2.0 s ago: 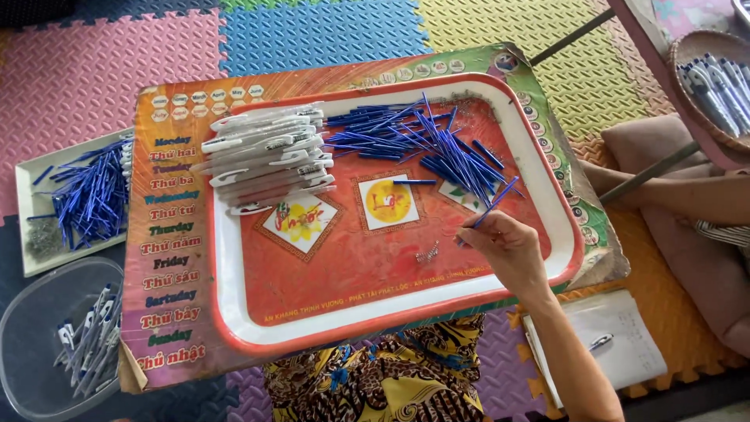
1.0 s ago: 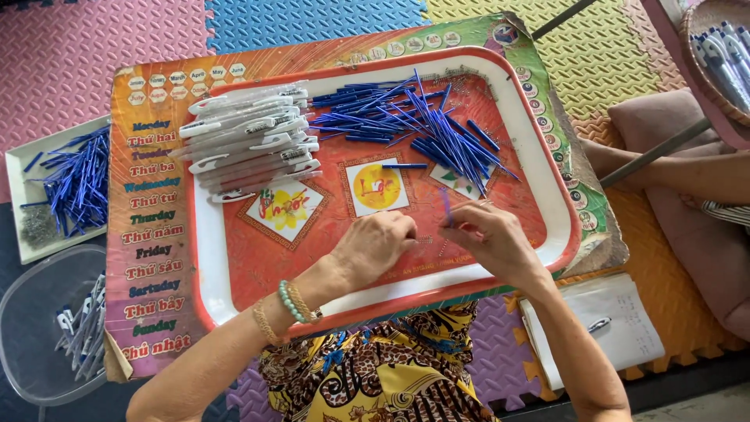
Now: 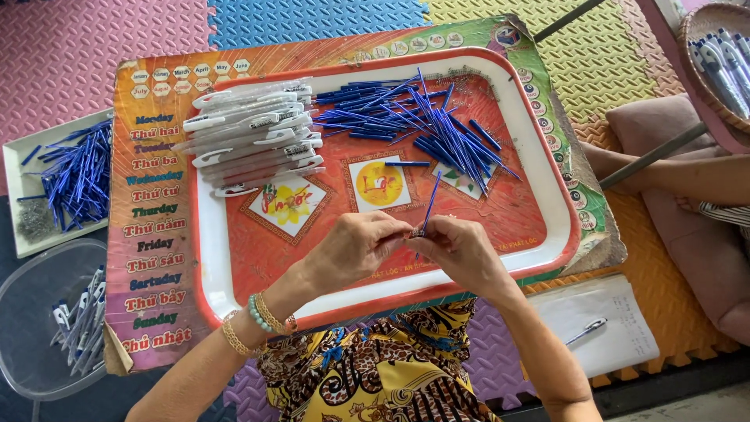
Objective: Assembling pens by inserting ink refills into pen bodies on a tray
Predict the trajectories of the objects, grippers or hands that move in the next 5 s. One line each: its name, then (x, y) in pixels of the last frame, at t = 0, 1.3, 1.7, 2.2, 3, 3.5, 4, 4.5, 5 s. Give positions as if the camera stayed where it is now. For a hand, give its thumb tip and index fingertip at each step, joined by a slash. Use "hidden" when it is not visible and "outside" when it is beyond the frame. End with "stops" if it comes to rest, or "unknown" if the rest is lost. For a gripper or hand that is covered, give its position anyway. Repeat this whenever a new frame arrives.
thin blue ink refill: (431, 202) (476, 211) (469, 233) (465, 227) (438, 247) (441, 243) (431, 229) hidden hidden
white and clear pen barrel: (268, 183) (268, 183) (268, 183) (268, 183) (289, 184) (334, 201) (371, 236) (366, 216) (373, 220)
dark blue pen plunger: (485, 135) (485, 135) (485, 135) (485, 135) (485, 135) (485, 135) (485, 135) (489, 131) (470, 168)
small metal spring: (416, 232) (416, 230) (415, 233) (408, 231) (376, 224) hidden hidden hidden hidden
left hand: (406, 239)/(413, 232) (413, 236)/(414, 229) (409, 235)/(412, 230) (347, 205)/(350, 195) (293, 172)/(286, 155) (325, 189)/(324, 178) (382, 240)/(387, 218) (373, 224)/(378, 199) (384, 224)/(390, 198)
right hand: (415, 243)/(417, 242) (429, 225)/(433, 219) (419, 238)/(423, 230) (431, 231)/(424, 226) (399, 241)/(396, 232) (394, 229)/(385, 213) (395, 231)/(386, 224) (493, 139)/(490, 126) (473, 168)/(478, 152)

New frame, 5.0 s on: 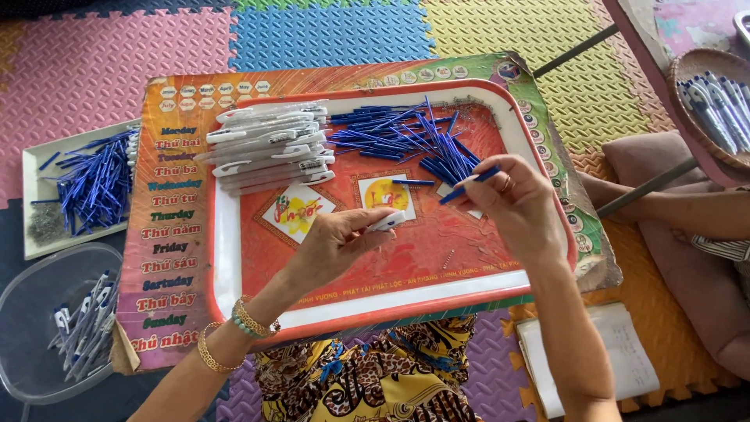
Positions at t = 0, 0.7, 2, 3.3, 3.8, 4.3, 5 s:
dark blue pen plunger: (469, 185) (424, 209) (395, 214) hidden hidden hidden hidden
left hand: (388, 234)/(394, 211) (381, 239)/(392, 211) (381, 239)/(386, 220) (74, 295)/(7, 290) (341, 227)/(346, 215) (386, 234)/(387, 232) (373, 223)/(380, 219)
right hand: (471, 185)/(476, 172) (428, 206)/(421, 199) (403, 230)/(395, 207) (438, 167)/(421, 162) (432, 176)/(417, 156) (405, 161)/(409, 153) (422, 217)/(415, 219)

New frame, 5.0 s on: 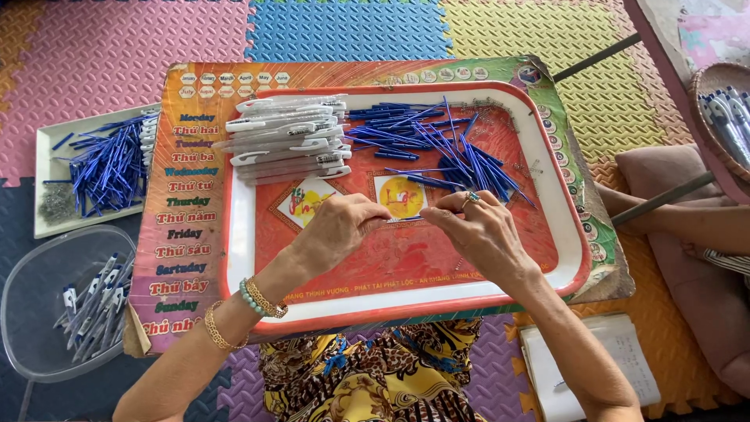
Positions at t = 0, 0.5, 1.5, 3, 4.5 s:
thin blue ink refill: (417, 217) (439, 211) (467, 214) hidden hidden
white and clear pen barrel: (296, 176) (296, 176) (310, 182) (367, 192) (382, 207)
dark blue pen plunger: (396, 156) (396, 156) (396, 156) (392, 156) (429, 178)
small metal spring: (391, 219) (401, 223) (411, 206) hidden hidden
left hand: (386, 219)/(394, 216) (394, 225)/(402, 220) (338, 192)/(339, 179) (376, 200)/(383, 179) (385, 223)/(391, 197)
right hand: (437, 216)/(429, 217) (417, 245)/(414, 244) (425, 213)/(419, 205) (404, 157)/(401, 151) (432, 177)/(427, 164)

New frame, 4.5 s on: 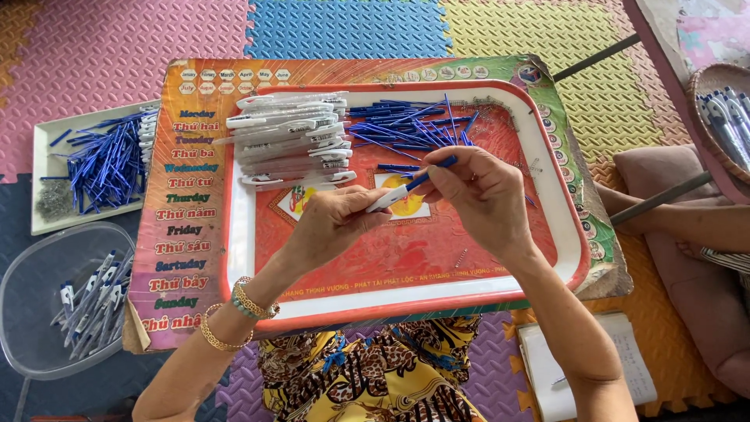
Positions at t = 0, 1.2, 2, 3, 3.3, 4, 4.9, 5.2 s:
dark blue pen plunger: (431, 172) (419, 173) (415, 180) (419, 180) (415, 174) (433, 177) (425, 181) (425, 182)
right hand: (434, 172)/(429, 160) (420, 178)/(426, 149) (417, 183)/(411, 169) (424, 169)/(423, 175) (427, 171)/(420, 160) (452, 161)/(448, 161) (435, 171)/(434, 168) (439, 174)/(434, 167)

